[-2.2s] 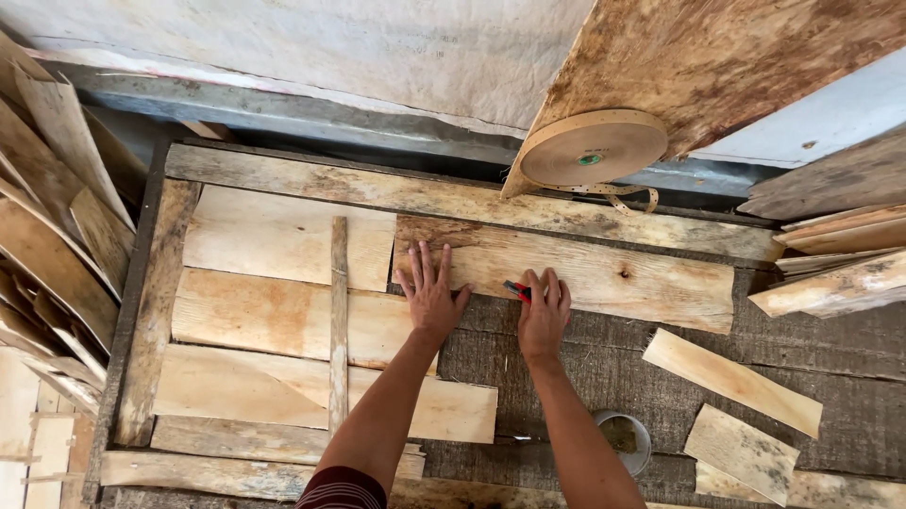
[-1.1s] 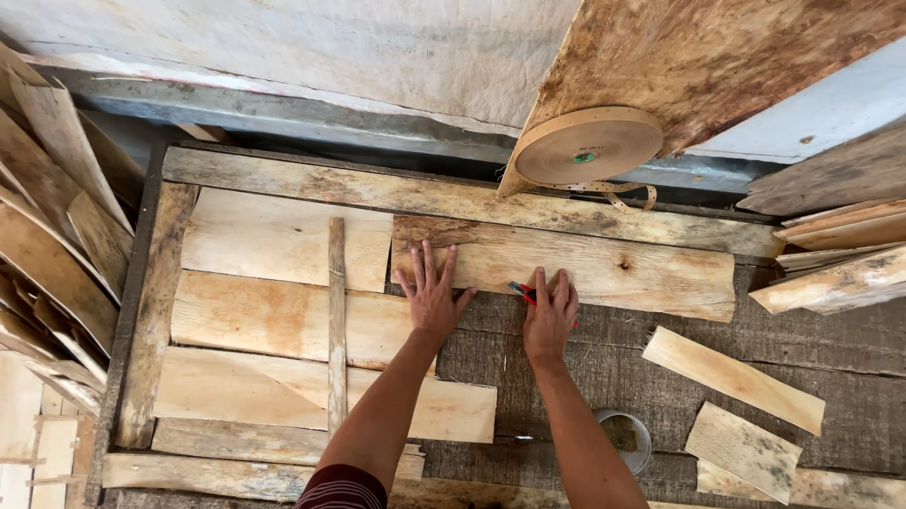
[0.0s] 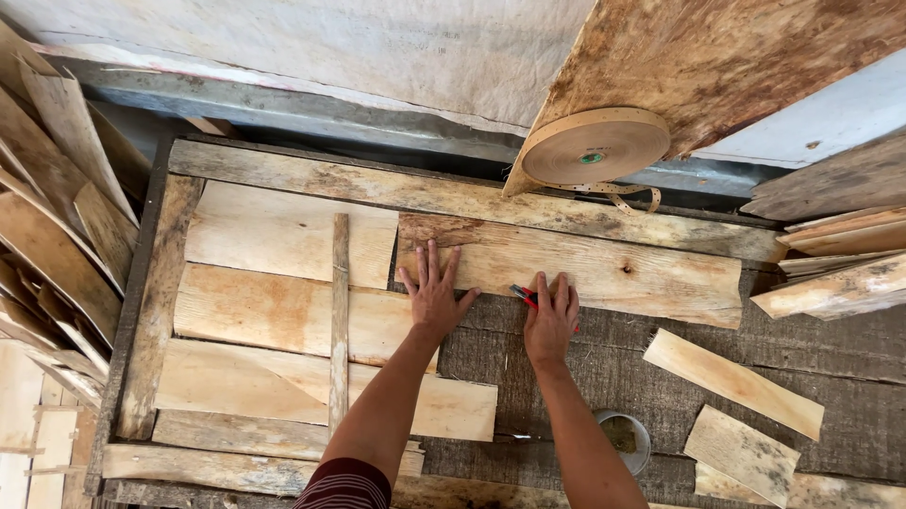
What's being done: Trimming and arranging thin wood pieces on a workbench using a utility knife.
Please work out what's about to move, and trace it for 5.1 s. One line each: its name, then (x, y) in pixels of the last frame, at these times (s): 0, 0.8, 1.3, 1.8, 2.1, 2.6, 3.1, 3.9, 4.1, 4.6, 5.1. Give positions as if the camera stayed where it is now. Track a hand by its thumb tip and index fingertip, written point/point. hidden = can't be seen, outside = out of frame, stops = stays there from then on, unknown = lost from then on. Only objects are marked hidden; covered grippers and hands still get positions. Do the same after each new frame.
red utility knife: (528, 297) (529, 299) (527, 298) (528, 295) (506, 285) (465, 262) (462, 252) stops
left hand: (480, 290)/(456, 246) (481, 290)/(456, 245) (478, 290)/(455, 245) (477, 289)/(454, 245) (476, 289)/(453, 244) (468, 300)/(453, 248) (433, 277)/(440, 248) (391, 263)/(387, 229) (399, 265)/(396, 229) (388, 252)/(394, 218) (398, 254)/(398, 217)
right hand: (532, 304)/(538, 275) (533, 306)/(539, 276) (531, 303)/(537, 276) (529, 301)/(536, 275) (507, 293)/(516, 274) (464, 272)/(472, 246) (455, 262)/(470, 231) stops

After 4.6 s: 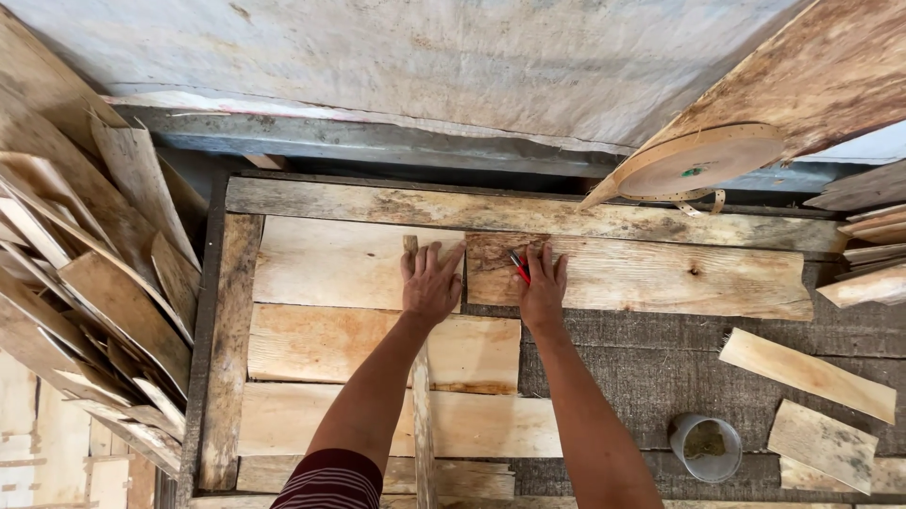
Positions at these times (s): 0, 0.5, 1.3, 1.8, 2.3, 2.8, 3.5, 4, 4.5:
red utility knife: (521, 269) (520, 271) (521, 270) (521, 271) (509, 264) (485, 263) (485, 265) (529, 300) (549, 317)
left hand: (456, 276)/(461, 241) (465, 276)/(463, 240) (468, 276)/(468, 242) (474, 295)/(470, 244) (470, 302)/(467, 243) stops
right hand: (514, 275)/(529, 247) (517, 275)/(530, 247) (519, 274)/(531, 246) (519, 275)/(534, 247) (504, 268)/(515, 257) (481, 277)/(496, 243) (483, 278)/(496, 244) (522, 305)/(527, 300) (539, 324)/(560, 314)

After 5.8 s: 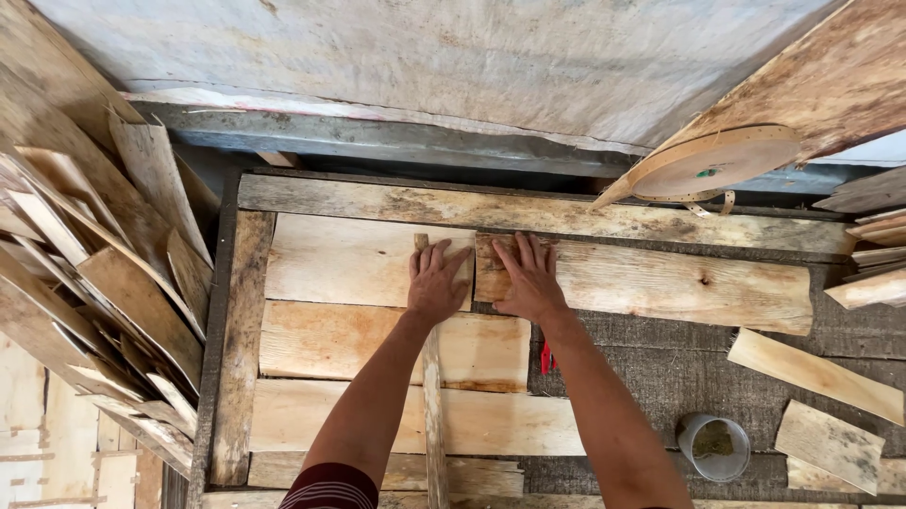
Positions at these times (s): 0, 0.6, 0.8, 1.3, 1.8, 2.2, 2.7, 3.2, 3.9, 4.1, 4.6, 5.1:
red utility knife: (546, 351) (546, 351) (546, 351) (546, 351) (546, 351) (546, 351) (546, 351) (546, 351) (546, 351) (546, 351) (546, 351) (564, 333)
left hand: (466, 286)/(467, 248) (466, 312)/(470, 259) (465, 312)/(469, 260) (462, 314)/(468, 262) (473, 310)/(469, 258) (477, 307)/(477, 259) (479, 301)/(469, 257) (478, 298)/(471, 254) stops
right hand: (495, 313)/(497, 242) (493, 310)/(497, 243) (493, 310)/(496, 244) (495, 312)/(495, 247) (495, 313)/(493, 248) (487, 304)/(504, 254) (591, 300)/(623, 301) (598, 298)/(637, 307) (611, 307)/(631, 311) (622, 307)/(626, 307) (616, 311)/(629, 316) (540, 326)/(559, 312)

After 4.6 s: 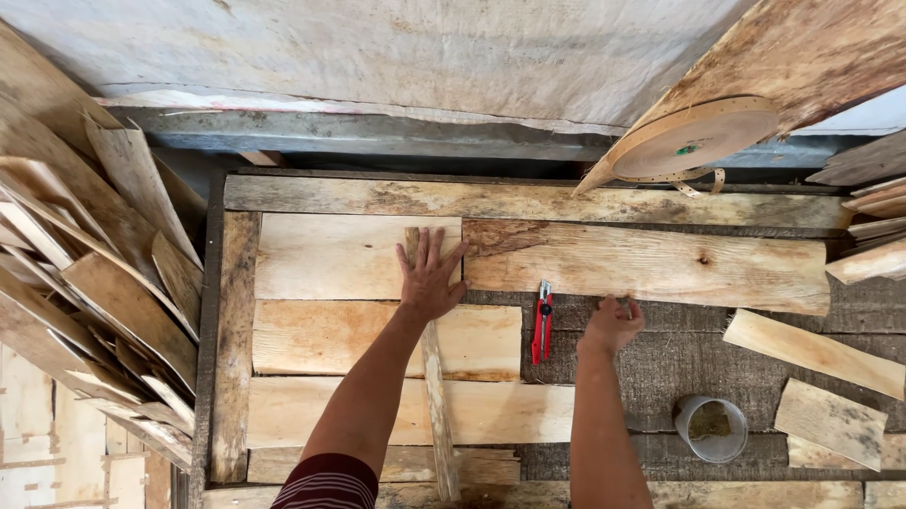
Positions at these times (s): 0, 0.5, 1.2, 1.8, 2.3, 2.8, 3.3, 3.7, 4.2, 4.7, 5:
red utility knife: (542, 324) (543, 312) (471, 254) (434, 241) (431, 239) (427, 239) (417, 237) (420, 234) (411, 238) (411, 241) (402, 242)
right hand: (612, 297)/(626, 302) (536, 314)/(555, 300) (489, 269)/(499, 238) (475, 261)/(485, 232) (472, 259)/(482, 230) (466, 259)/(483, 225) (467, 257)/(480, 226) (468, 257)/(483, 223) (463, 261)/(482, 226) stops

